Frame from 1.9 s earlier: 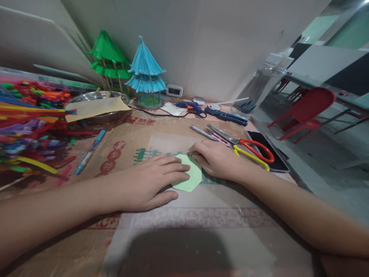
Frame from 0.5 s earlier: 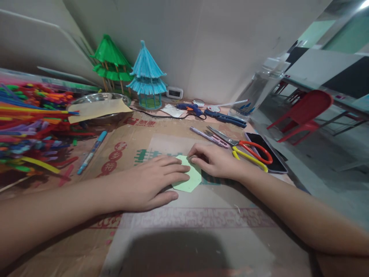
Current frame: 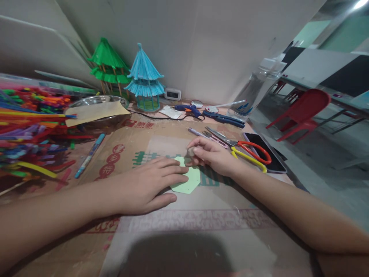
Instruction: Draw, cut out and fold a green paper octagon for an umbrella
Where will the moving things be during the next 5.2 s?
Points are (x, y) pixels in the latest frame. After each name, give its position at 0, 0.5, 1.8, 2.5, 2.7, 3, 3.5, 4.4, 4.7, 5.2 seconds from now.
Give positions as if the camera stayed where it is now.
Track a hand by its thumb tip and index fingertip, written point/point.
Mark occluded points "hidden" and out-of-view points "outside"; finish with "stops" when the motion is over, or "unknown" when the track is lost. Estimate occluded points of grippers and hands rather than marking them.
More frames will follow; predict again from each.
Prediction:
left hand: (176, 198)/(188, 183) (174, 198)/(185, 190) (176, 190)/(183, 178) (175, 189)/(182, 177) (176, 189)/(182, 177) (175, 189)/(182, 178) (175, 188)/(182, 177) (175, 188)/(177, 183) stops
right hand: (192, 147)/(191, 146) (188, 149)/(190, 146) (190, 152)/(186, 148) (188, 157)/(184, 156) (187, 157)/(184, 158) (187, 157)/(184, 157) (187, 155)/(184, 155) (184, 168)/(183, 168) (184, 167)/(182, 169) (185, 164)/(184, 167)

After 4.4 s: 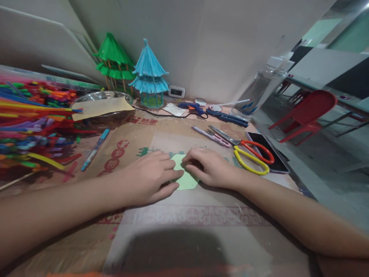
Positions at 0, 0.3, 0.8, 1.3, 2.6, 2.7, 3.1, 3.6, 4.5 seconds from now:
right hand: (187, 165)/(186, 165) (187, 164)/(185, 166) (188, 161)/(187, 163) (193, 153)/(192, 152) (191, 154)/(190, 153) (189, 157)/(188, 157) (193, 147)/(193, 145) (193, 150)/(194, 147) (184, 161)/(182, 160)

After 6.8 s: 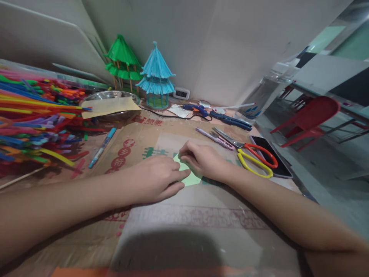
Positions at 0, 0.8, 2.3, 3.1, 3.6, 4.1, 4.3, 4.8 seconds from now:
left hand: (182, 185)/(187, 178) (183, 180)/(174, 176) (181, 181)/(185, 177) (180, 180)/(184, 177) (179, 180)/(184, 176) (178, 180)/(184, 177) (178, 180)/(184, 177) (187, 196)/(178, 193)
right hand: (184, 157)/(183, 155) (192, 143)/(194, 140) (187, 154)/(186, 154) (186, 153)/(186, 153) (185, 152)/(184, 151) (185, 154)/(183, 153) (186, 149)/(186, 148) (191, 139)/(194, 137)

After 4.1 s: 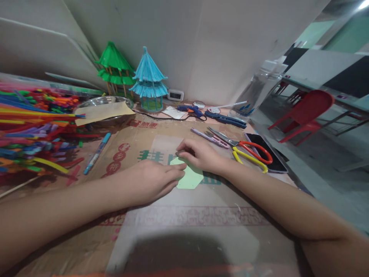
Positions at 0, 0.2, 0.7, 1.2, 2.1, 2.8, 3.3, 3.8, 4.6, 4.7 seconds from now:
light green paper octagon: (187, 173) (186, 172) (186, 171) (184, 162) (183, 161) (184, 162) (196, 141) (208, 129) (184, 164) (185, 169)
left hand: (174, 181)/(180, 177) (173, 181)/(180, 177) (182, 196)/(174, 194) (173, 170)/(164, 170) (175, 182)/(182, 175) (183, 154)/(182, 148) (190, 125)/(185, 131) (226, 181)/(217, 176) (179, 154)/(181, 142) (181, 159)/(182, 145)
right hand: (179, 154)/(178, 154) (180, 150)/(181, 148) (184, 140)/(188, 138) (189, 142)/(189, 141) (183, 143)/(180, 139) (194, 150)/(196, 148) (199, 147)/(197, 144) (210, 133)/(207, 132) (190, 161)/(190, 156) (193, 153)/(194, 149)

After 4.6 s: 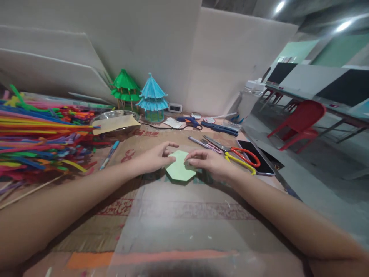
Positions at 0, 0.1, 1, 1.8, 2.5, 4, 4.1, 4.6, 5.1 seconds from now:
light green paper octagon: (181, 166) (182, 172) (183, 177) stops
left hand: (177, 158)/(179, 148) (178, 162)/(180, 151) (175, 187)/(179, 188) (176, 188)/(179, 188) (176, 189)/(174, 190) (176, 189)/(183, 183) stops
right hand: (185, 163)/(186, 160) (189, 157)/(190, 154) (186, 167)/(183, 170) (185, 166)/(183, 170) (185, 163)/(183, 168) (187, 158)/(183, 159) (186, 159)/(182, 162) (188, 157)/(183, 158) (186, 156)/(182, 158)

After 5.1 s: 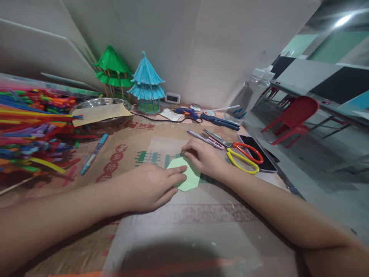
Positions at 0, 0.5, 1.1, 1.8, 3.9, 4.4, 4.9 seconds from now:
blue pen: (95, 154) (95, 154) (95, 154) (95, 154) (194, 187) (216, 148) (211, 148)
left hand: (174, 188)/(182, 181) (173, 176)/(177, 174) (172, 175)/(178, 156) (172, 176)/(178, 155) (181, 164)/(177, 175) (178, 177)/(179, 174) (176, 177)/(177, 175)
right hand: (187, 153)/(182, 154) (192, 146)/(188, 143) (192, 147)/(191, 145) (195, 146)/(194, 148) (179, 197)/(166, 163) (185, 148)/(193, 149) (183, 151)/(193, 154)

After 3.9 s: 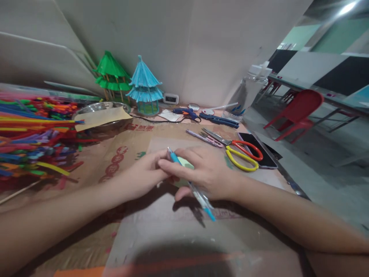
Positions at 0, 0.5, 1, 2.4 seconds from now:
light green paper octagon: (184, 165) (185, 173) stops
blue pen: (192, 185) (213, 147) (207, 146) (211, 143)
left hand: (178, 164)/(175, 174) (177, 176)/(178, 173) stops
right hand: (176, 194)/(163, 163) (183, 148)/(191, 148) (181, 151)/(191, 153) (192, 151)/(199, 154)

